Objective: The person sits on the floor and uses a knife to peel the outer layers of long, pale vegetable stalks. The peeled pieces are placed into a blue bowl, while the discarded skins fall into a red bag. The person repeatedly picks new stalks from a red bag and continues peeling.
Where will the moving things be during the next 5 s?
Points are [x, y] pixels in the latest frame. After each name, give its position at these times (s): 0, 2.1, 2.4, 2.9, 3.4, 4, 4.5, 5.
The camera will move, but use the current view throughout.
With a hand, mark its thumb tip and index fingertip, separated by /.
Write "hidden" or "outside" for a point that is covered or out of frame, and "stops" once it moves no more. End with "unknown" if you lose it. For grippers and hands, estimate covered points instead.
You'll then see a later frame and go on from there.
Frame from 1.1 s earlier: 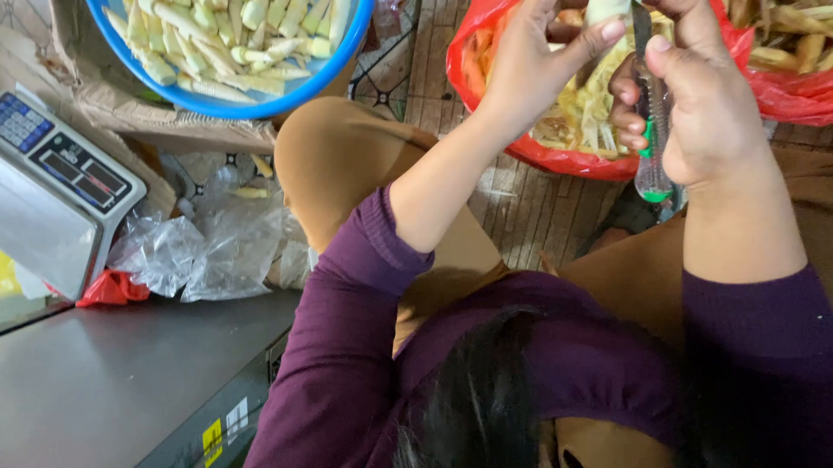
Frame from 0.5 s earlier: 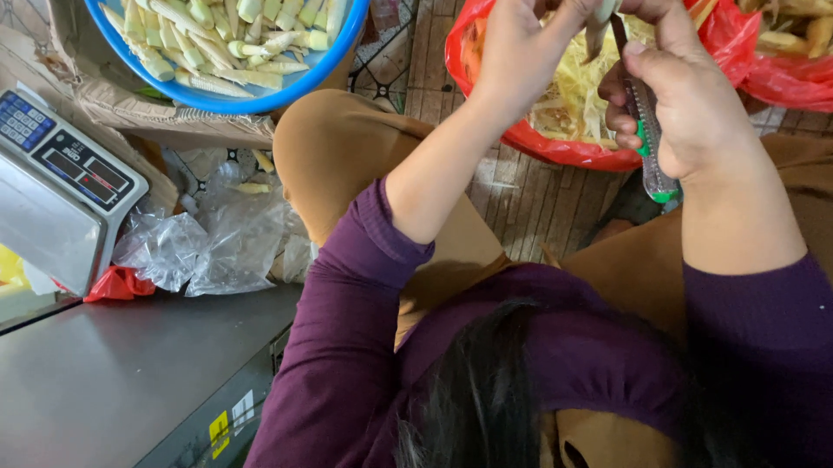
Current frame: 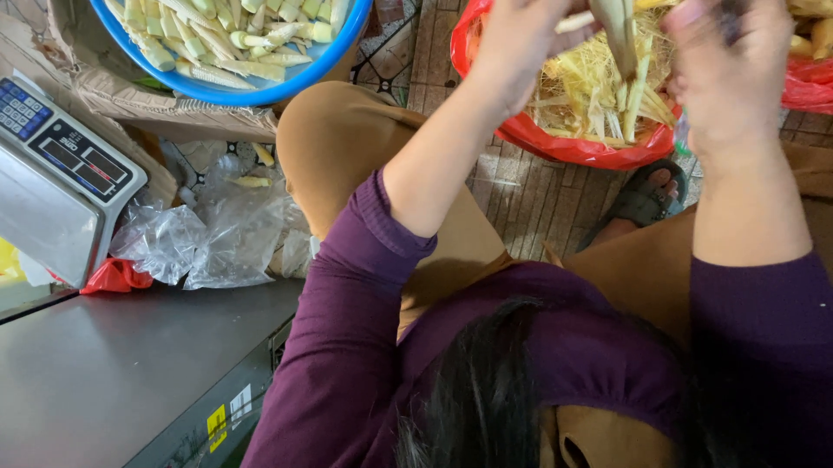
clear and green utility knife: [703, 72] [683, 33] [710, 40] [709, 71] [717, 70] [684, 45] [739, 23] [723, 23]
short plump baby corn: hidden [617, 10] [641, 11] [645, 12] [657, 18] outside outside [631, 7]
right hand: [675, 4]/outside [616, 38]/[638, 2] [660, 31]/[671, 11] [663, 49]/[677, 43] [678, 42]/[686, 30] [632, 26]/[662, 25] [719, 16]/outside [651, 33]/[664, 20]

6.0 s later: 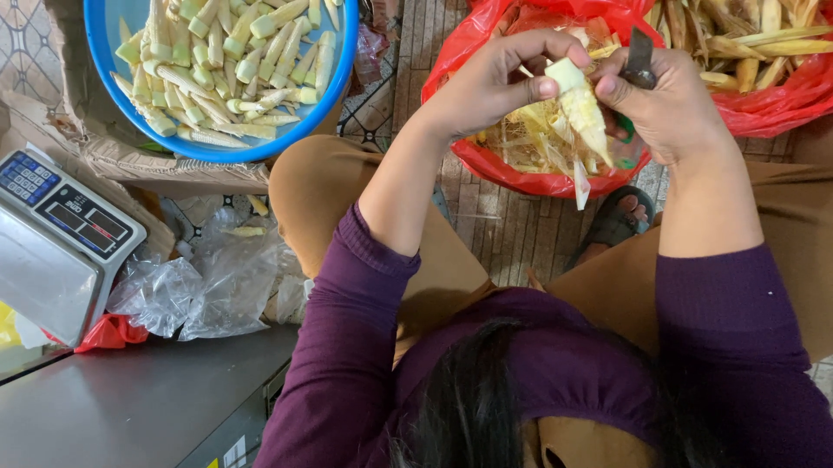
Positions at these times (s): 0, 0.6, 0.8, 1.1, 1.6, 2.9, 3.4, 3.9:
clear and green utility knife: [635, 85] [648, 90] [653, 92] [628, 98] [630, 102] [675, 70] [693, 64] [590, 146]
short plump baby corn: [581, 108] [584, 23] [592, 28] [597, 20] [600, 44] [587, 69] [558, 14] [601, 67]
left hand: [562, 85]/[585, 63] [536, 33]/[544, 10] [541, 31]/[551, 3] [543, 32]/[549, 1] [552, 40]/[569, 12] [554, 57]/[572, 30] [515, 8]/[529, 8] [556, 60]/[574, 26]
right hand: [592, 84]/[598, 85] [581, 88]/[604, 51] [636, 79]/outside [606, 50]/[610, 38] [640, 27]/[599, 22] [630, 45]/[625, 35] [646, 59]/[640, 43] [579, 82]/[540, 93]

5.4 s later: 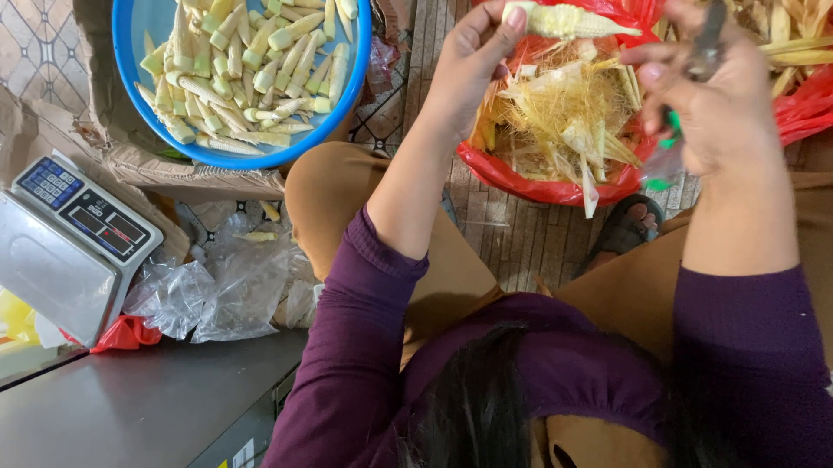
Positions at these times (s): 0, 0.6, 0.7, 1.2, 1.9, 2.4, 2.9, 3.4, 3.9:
clear and green utility knife: [686, 91] [671, 94] [668, 94] [632, 90] [604, 88] outside outside outside hidden
short plump baby corn: [568, 21] [586, 54] [588, 67] [564, 51] hidden hidden hidden hidden hidden
long slender baby corn: hidden hidden hidden hidden hidden hidden hidden outside [652, 69]
left hand: [523, 22]/[527, 17] [548, 53]/[559, 23] [559, 63]/[573, 33] [553, 41]/[541, 16] outside [418, 120]/[430, 90] [417, 136]/[416, 120] [423, 114]/[423, 101] [625, 119]/[590, 14]
right hand: [649, 62]/[659, 17] [693, 17]/[659, 29] [654, 33]/[630, 37] [628, 76]/[656, 25] [593, 87]/[589, 68] outside outside outside [732, 52]/[740, 29]

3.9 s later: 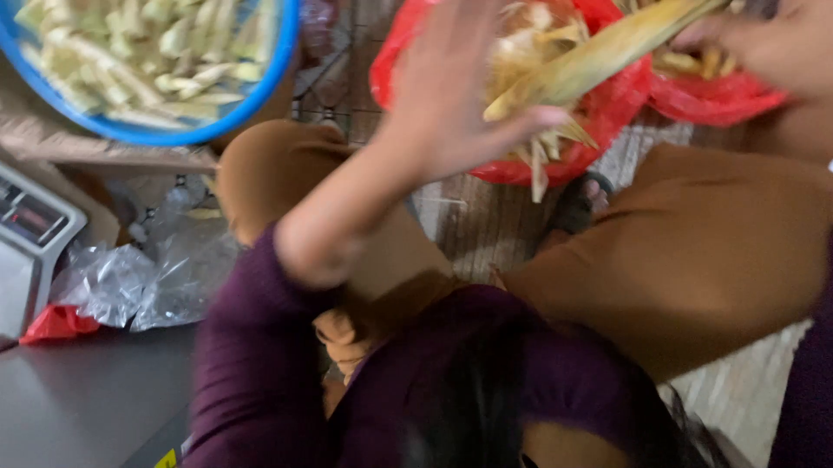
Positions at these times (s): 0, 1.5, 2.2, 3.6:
clear and green utility knife: hidden [592, 82] hidden [551, 130]
long slender baby corn: [601, 55] [497, 62] [503, 73] [504, 71]
left hand: [558, 121]/outside [453, 58]/[409, 38] [514, 102]/[502, 48] [506, 94]/[492, 43]
right hand: [681, 41]/[690, 16] [531, 95]/[541, 69] [538, 82]/[548, 9] [529, 85]/[537, 23]

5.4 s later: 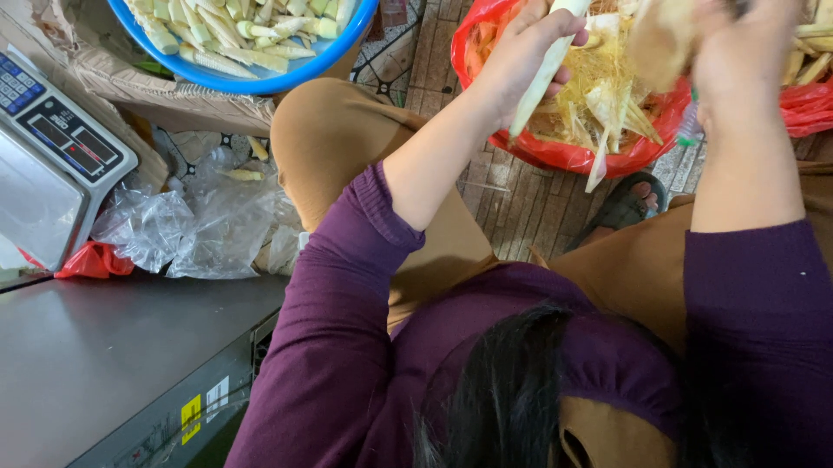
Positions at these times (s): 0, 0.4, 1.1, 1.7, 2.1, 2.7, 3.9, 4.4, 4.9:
clear and green utility knife: [713, 62] [687, 61] [640, 59] [643, 59] [649, 58] [660, 61] stops
long slender baby corn: [547, 62] [594, 9] [597, 17] [605, 20] [607, 18] [603, 15] [602, 15] [619, 19] [608, 13]
left hand: [578, 29]/[579, 9] [605, 22]/outside [602, 24]/[604, 17] [607, 36]/outside [608, 34]/outside [610, 24]/outside [611, 28]/outside [600, 12]/[600, 7] [619, 22]/outside
right hand: outside [681, 3]/outside [635, 30]/outside [636, 29]/outside [644, 23]/outside [652, 21]/outside [652, 18]/outside [650, 23]/outside [656, 13]/outside

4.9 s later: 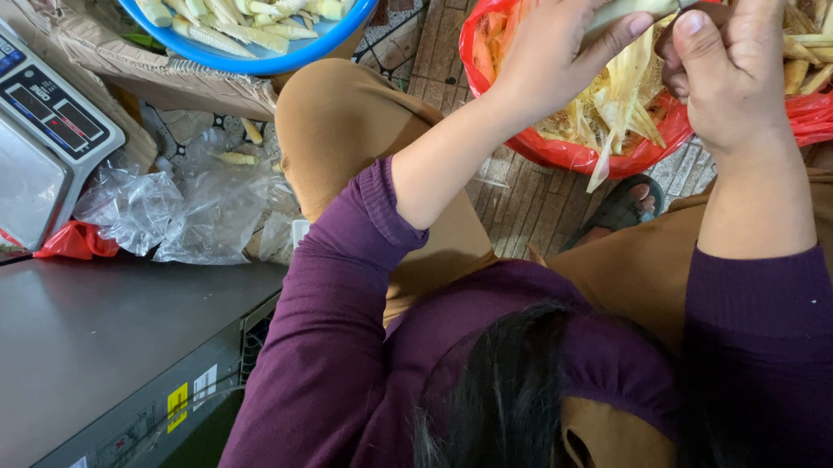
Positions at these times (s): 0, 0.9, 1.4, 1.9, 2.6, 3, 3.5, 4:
clear and green utility knife: [683, 58] [686, 58] [666, 101] [664, 102] [655, 109] [647, 144] [667, 85] [691, 59]
long slender baby corn: [631, 10] [632, 13] [609, 11] [610, 48] [614, 23] [612, 7] [612, 32] [625, 30]
left hand: [643, 20]/outside [641, 27]/outside outside [631, 6]/[631, 13] outside/[579, 7] outside outside outside
right hand: [683, 13]/outside [686, 11]/outside [662, 39]/[655, 11] [667, 21]/[649, 6] [645, 35]/outside [629, 80]/[620, 48] [631, 35]/[657, 42] [663, 22]/[673, 40]

